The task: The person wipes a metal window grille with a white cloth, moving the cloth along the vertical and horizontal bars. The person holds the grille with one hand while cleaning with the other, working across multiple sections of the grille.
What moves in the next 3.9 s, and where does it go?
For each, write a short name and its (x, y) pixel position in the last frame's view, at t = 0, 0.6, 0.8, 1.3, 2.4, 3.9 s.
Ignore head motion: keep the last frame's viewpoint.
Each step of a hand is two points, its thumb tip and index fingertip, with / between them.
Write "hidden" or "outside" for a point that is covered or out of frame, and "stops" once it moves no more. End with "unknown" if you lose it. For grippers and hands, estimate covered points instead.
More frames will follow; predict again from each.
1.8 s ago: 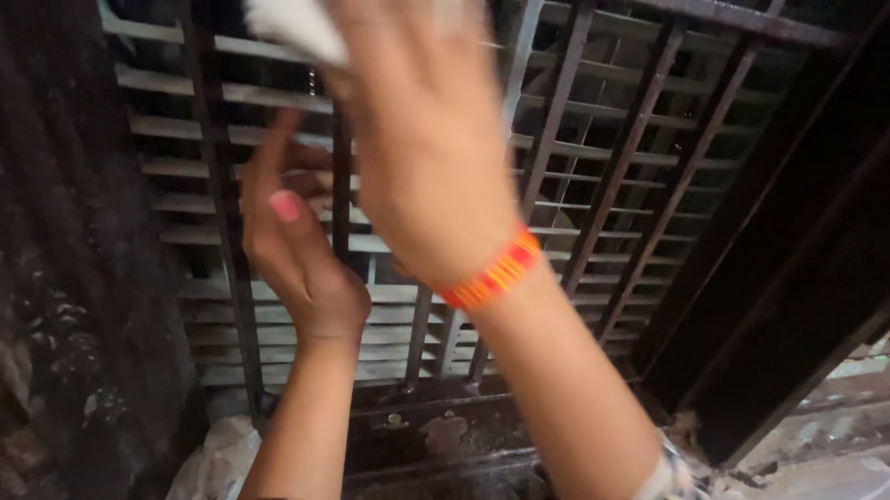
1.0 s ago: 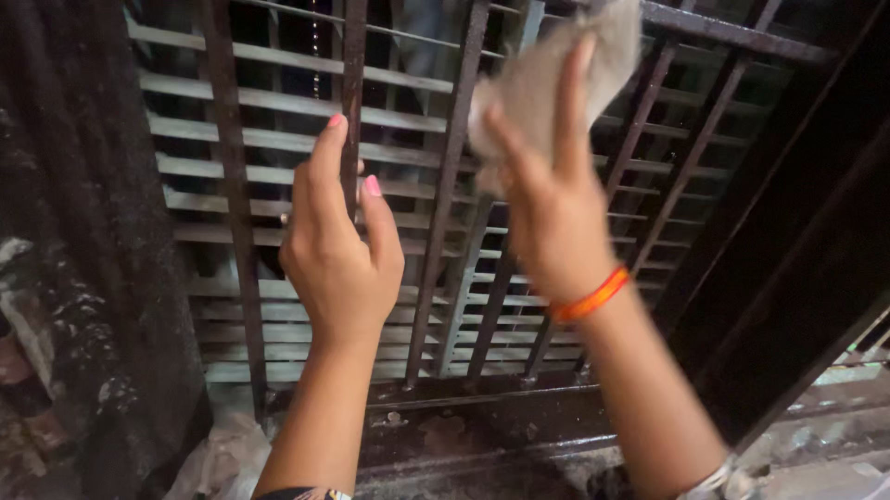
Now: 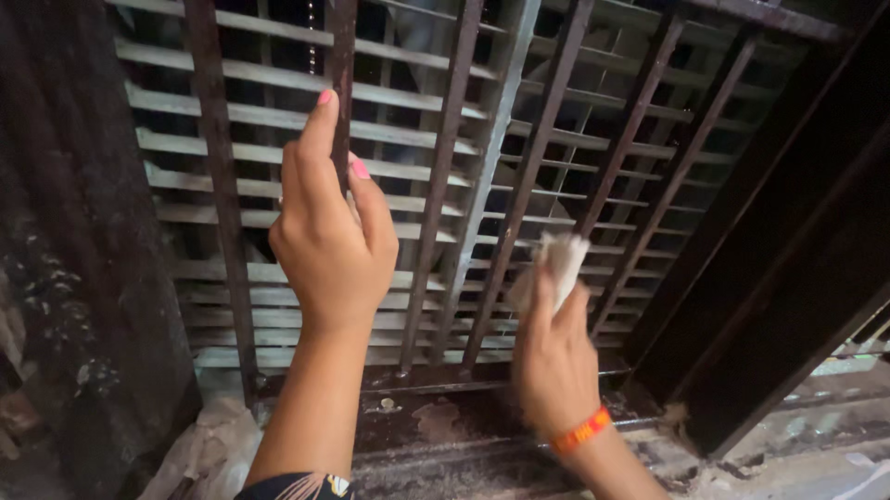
white cloth: (552, 271) (579, 186) (526, 324) (624, 237) (577, 304) (605, 265)
left hand: (350, 160)/(325, 105) (346, 161)/(322, 106) (344, 163)/(320, 108) (347, 168)/(320, 105) (355, 166)/(329, 106) (356, 177)/(325, 113)
right hand: (538, 331)/(547, 259) (553, 234)/(566, 178) (525, 376)/(517, 306) (597, 284)/(596, 232) (595, 344)/(566, 276) (586, 300)/(604, 254)

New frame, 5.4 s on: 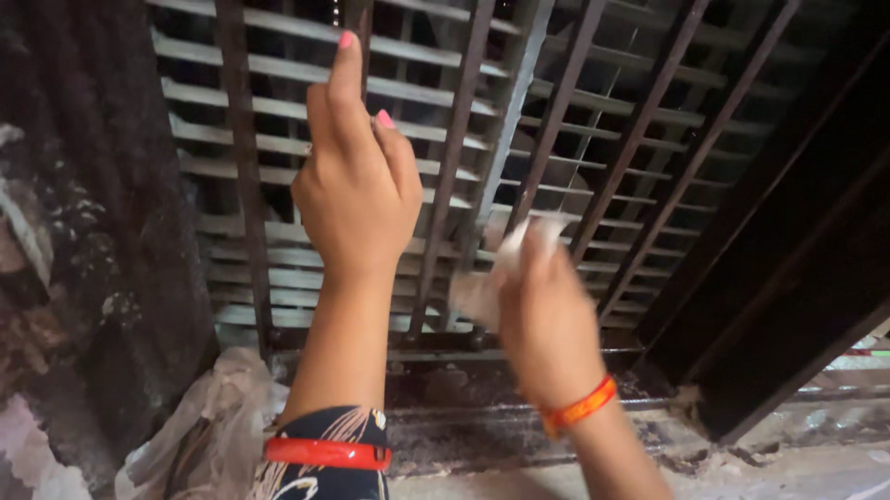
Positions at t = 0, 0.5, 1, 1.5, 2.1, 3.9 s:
white cloth: (503, 264) (499, 202) (546, 107) (513, 288) (560, 285) (556, 377)
right hand: (511, 275)/(523, 226) (486, 220)/(561, 164) (527, 116)/(631, 44) (504, 291)/(523, 269) (538, 295)/(581, 255) (561, 426)/(565, 398)

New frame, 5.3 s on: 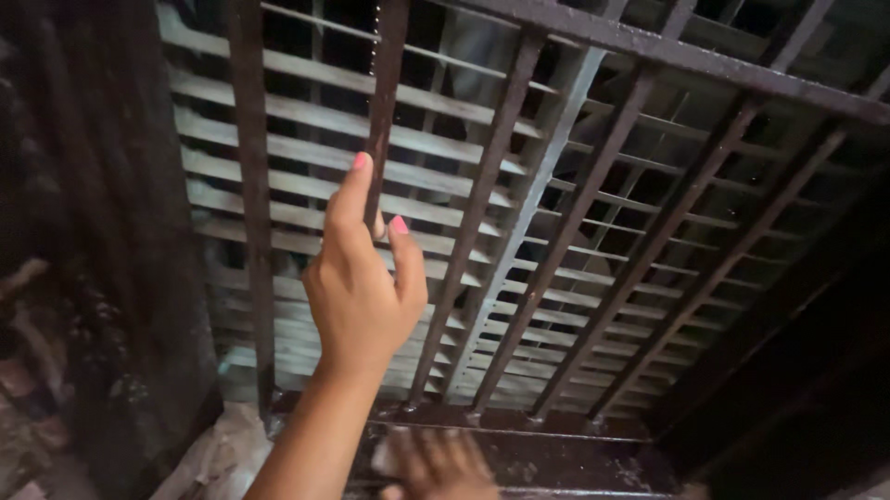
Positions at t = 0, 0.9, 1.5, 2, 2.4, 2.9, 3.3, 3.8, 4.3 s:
white cloth: (389, 453) (546, 402) (539, 365) (515, 348) (544, 201) (512, 346) (496, 318) (527, 273) (567, 350)
left hand: (397, 220)/(359, 159) (397, 221)/(356, 158) (398, 223)/(363, 167) (398, 224)/(361, 174) stops
right hand: (388, 486)/(406, 430) (550, 366)/(547, 313) (522, 397)/(514, 351) (478, 356)/(552, 309) (545, 210)/(624, 172) (531, 321)/(627, 271) (505, 326)/(554, 275) (551, 230)/(637, 180) (628, 343)/(657, 244)

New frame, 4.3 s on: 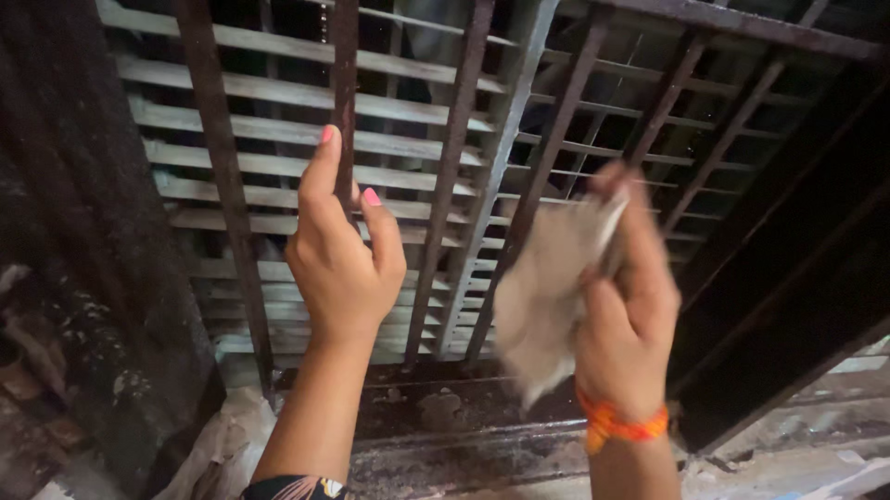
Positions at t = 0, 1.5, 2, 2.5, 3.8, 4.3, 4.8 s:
white cloth: (547, 289) (440, 296) (425, 190) (472, 208) (514, 87) (453, 274) (451, 280)
left hand: (368, 190)/(327, 143) (440, 235)/(405, 195) (463, 231)/(402, 183) (435, 197)/(442, 184) (507, 16)/(476, 11) (430, 224)/(448, 214) (426, 255)/(446, 250)
right hand: (600, 275)/(620, 181) (444, 229)/(404, 151) (444, 113)/(409, 67) (613, 81)/outside (629, 87)/outside (624, 84)/outside (630, 103)/outside

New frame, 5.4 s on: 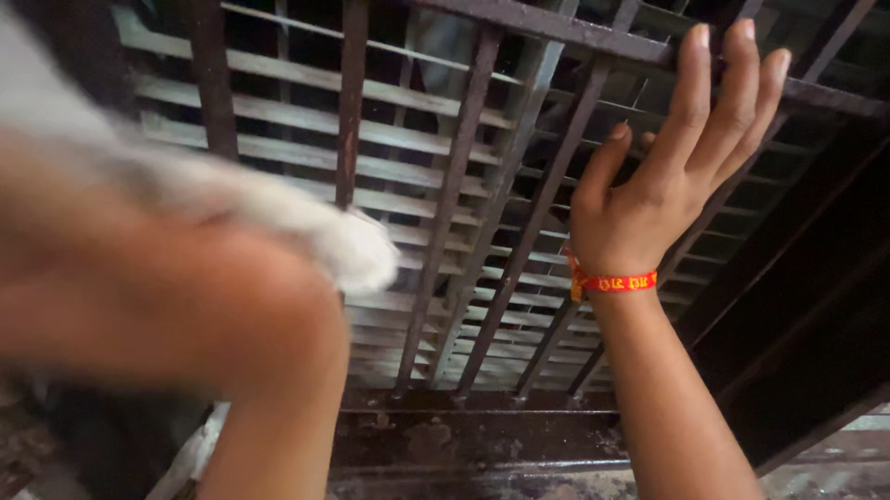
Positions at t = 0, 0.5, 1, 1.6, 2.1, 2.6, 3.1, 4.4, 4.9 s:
white cloth: (250, 208) (358, 299) (375, 72) (383, 122) (362, 300) (375, 180) (379, 150) (404, 314) (408, 297)
left hand: (409, 135)/(374, 70) (357, 308)/(312, 258) (384, 86)/(338, 30) (361, 145)/(343, 105) (348, 289)/(350, 288) (376, 202)/(367, 154) (369, 170)/(325, 105) (432, 340)/(419, 277) (419, 334)/(421, 275)
right hand: (644, 167)/(688, 62) (630, 153)/(688, 49) (644, 144)/(695, 57) (643, 164)/(692, 63) (651, 162)/(693, 65) (647, 135)/(702, 45) (650, 138)/(703, 46) (643, 150)/(698, 58) (643, 154)/(693, 63)

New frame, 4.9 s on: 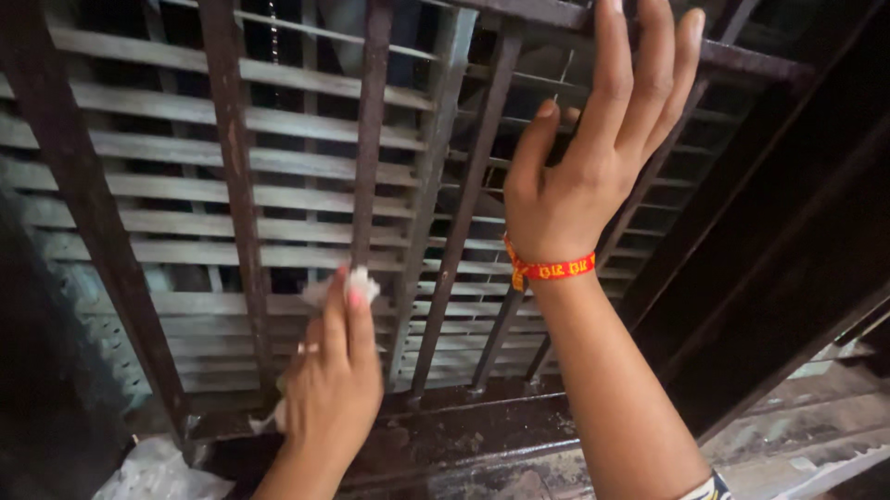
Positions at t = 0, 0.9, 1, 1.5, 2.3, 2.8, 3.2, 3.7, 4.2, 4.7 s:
white cloth: (337, 299) (323, 313) (233, 161) (239, 261) (267, 321) (64, 48) (150, 255) (84, 164) (86, 51) (125, 343)
left hand: (355, 337)/(347, 274) (271, 352)/(284, 289) (149, 255)/(142, 185) (269, 315)/(271, 264) (263, 374)/(225, 300) (119, 169)/(121, 94) (85, 264)/(4, 192) (115, 221)/(4, 169) (41, 79)/outside (124, 355)/(68, 330)
right hand: (566, 126)/(604, 20) (554, 102)/(596, 11) (560, 99)/(605, 10) (553, 105)/(593, 1) (553, 112)/outside (555, 123)/(596, 1) (556, 115)/(601, 7) stops

